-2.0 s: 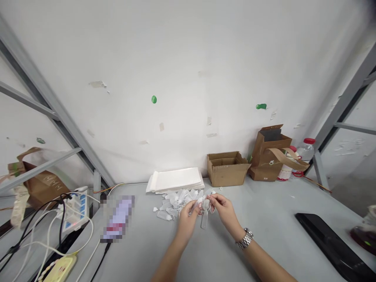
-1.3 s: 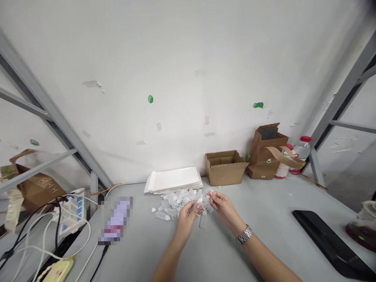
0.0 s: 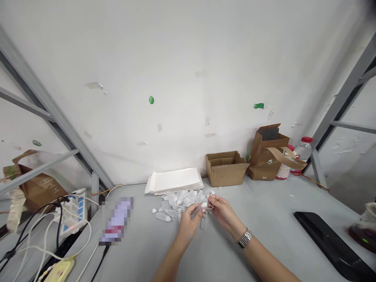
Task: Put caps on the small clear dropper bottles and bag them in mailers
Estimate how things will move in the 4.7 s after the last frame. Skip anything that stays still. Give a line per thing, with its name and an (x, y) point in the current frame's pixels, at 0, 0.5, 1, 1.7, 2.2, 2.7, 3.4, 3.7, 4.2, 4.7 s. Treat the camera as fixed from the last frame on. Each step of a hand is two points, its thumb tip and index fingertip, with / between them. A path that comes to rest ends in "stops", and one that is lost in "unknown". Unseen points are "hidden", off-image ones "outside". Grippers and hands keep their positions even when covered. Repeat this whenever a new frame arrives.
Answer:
small clear dropper bottle with white cap: (199, 209) (198, 209) (199, 209) (200, 210) (199, 210) (200, 211) (200, 210) (200, 211) (200, 210) (218, 199)
right hand: (210, 198)/(210, 202) (209, 198)/(209, 200) (210, 198)/(210, 201) (209, 196)/(210, 205) (209, 197)/(209, 203) (210, 197)/(210, 203) (210, 197)/(210, 203) (209, 197)/(209, 205) (210, 195)/(208, 202) (225, 194)/(223, 194)

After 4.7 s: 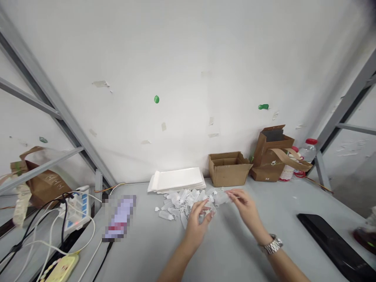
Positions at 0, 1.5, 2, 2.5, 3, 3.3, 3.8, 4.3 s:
small clear dropper bottle with white cap: (222, 198) hidden (242, 192) stops
small clear dropper bottle: hidden (225, 194) (218, 193) (217, 200) (216, 202) (212, 202) (208, 203) (201, 209)
small translucent dropper tip: hidden hidden hidden hidden (191, 199) (185, 193) (189, 192) (197, 200)
left hand: (211, 212)/(208, 199) (198, 203)/(197, 198) (197, 203)/(197, 195) (192, 208)/(194, 201) (190, 199)/(193, 200) (186, 193)/(187, 192) (187, 193)/(188, 192) (198, 199)/(198, 198)
right hand: (229, 194)/(226, 194) (229, 195)/(226, 190) (217, 191)/(217, 195) (219, 192)/(215, 193) (217, 194)/(213, 196) (215, 195)/(212, 198) (207, 205)/(203, 206) (200, 213)/(199, 215)

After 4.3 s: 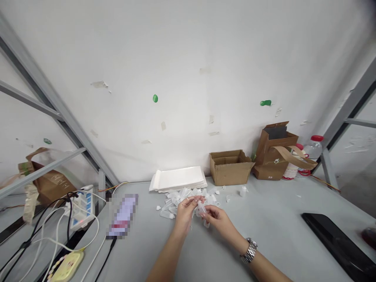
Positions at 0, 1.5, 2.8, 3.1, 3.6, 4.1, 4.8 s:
left hand: (199, 198)/(199, 198) (202, 202)/(206, 200) (205, 202)/(207, 202) (201, 200)/(206, 200) (202, 201)/(204, 200) (201, 199)/(205, 197) (201, 200)/(205, 195)

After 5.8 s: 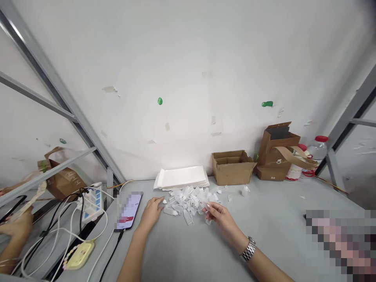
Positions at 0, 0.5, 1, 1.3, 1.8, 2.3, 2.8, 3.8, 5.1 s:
small clear dropper bottle: (205, 209) (205, 210) (208, 206) (206, 205) (205, 205) (206, 204) (207, 203) (210, 204) (215, 204)
small white bottle cap: (164, 202) (161, 201) (181, 181) (199, 190) (200, 193) (200, 192) (203, 195) (206, 197) (213, 203)
left hand: (162, 205)/(166, 198) (160, 202)/(163, 201) (181, 183)/(181, 180) (198, 190)/(199, 187) (201, 193)/(201, 190) (201, 193)/(202, 192) (202, 193)/(202, 192) (205, 196)/(205, 196) (213, 204)/(214, 208)
right hand: (208, 205)/(204, 210) (206, 206)/(202, 210) (210, 203)/(206, 202) (211, 207)/(204, 212) (210, 207)/(204, 213) (211, 205)/(205, 211) (206, 208)/(206, 205) (213, 200)/(210, 212) (215, 198)/(215, 204)

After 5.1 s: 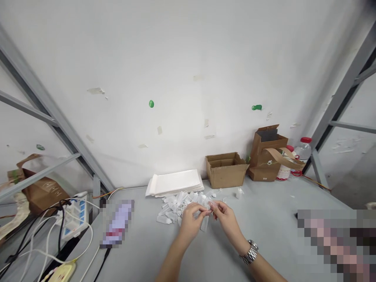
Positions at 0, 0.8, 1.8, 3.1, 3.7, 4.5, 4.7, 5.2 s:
small clear dropper bottle: (210, 209) (205, 212) (203, 212) stops
small white bottle cap: (209, 208) (201, 205) (199, 206) (196, 208) stops
left hand: (208, 209)/(209, 213) (199, 201)/(205, 201) (199, 201)/(203, 200) (193, 197)/(194, 191) (190, 197)/(192, 194) (192, 197)/(195, 196) (192, 198)/(195, 196) (195, 200)/(197, 199)
right hand: (210, 203)/(210, 209) (208, 205)/(203, 222) (205, 210)/(203, 216) (200, 214)/(199, 223) (202, 211)/(201, 221) stops

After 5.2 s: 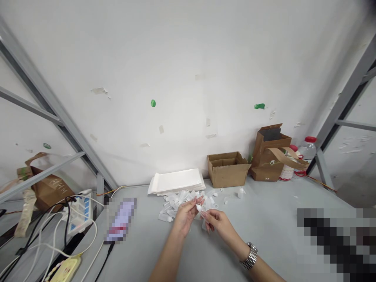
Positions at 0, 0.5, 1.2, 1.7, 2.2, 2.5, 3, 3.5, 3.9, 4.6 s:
small clear dropper bottle: (202, 212) (202, 212) (221, 208) (258, 197) stops
small white bottle cap: (199, 208) (199, 206) (218, 203) (258, 193) stops
small clear dropper bottle: (204, 225) (204, 225) (204, 225) (204, 225) (204, 225) (204, 225) (205, 219) (212, 209) (224, 203) (250, 200)
left hand: (197, 199)/(198, 198) (194, 195)/(201, 196) (192, 196)/(197, 193) (189, 196)/(191, 192) (193, 197)/(192, 199) (204, 206)/(203, 216) (209, 221)/(203, 227) (215, 214)/(212, 216) (211, 211)/(208, 203) (194, 198)/(191, 193)
right hand: (202, 211)/(204, 222) (203, 210)/(203, 222) (222, 211)/(219, 212) (253, 197)/(256, 199) (258, 201)/(259, 195) (228, 210)/(223, 209) (224, 196)/(221, 195) (216, 202)/(210, 204) (221, 201)/(220, 203) (251, 201)/(251, 196)

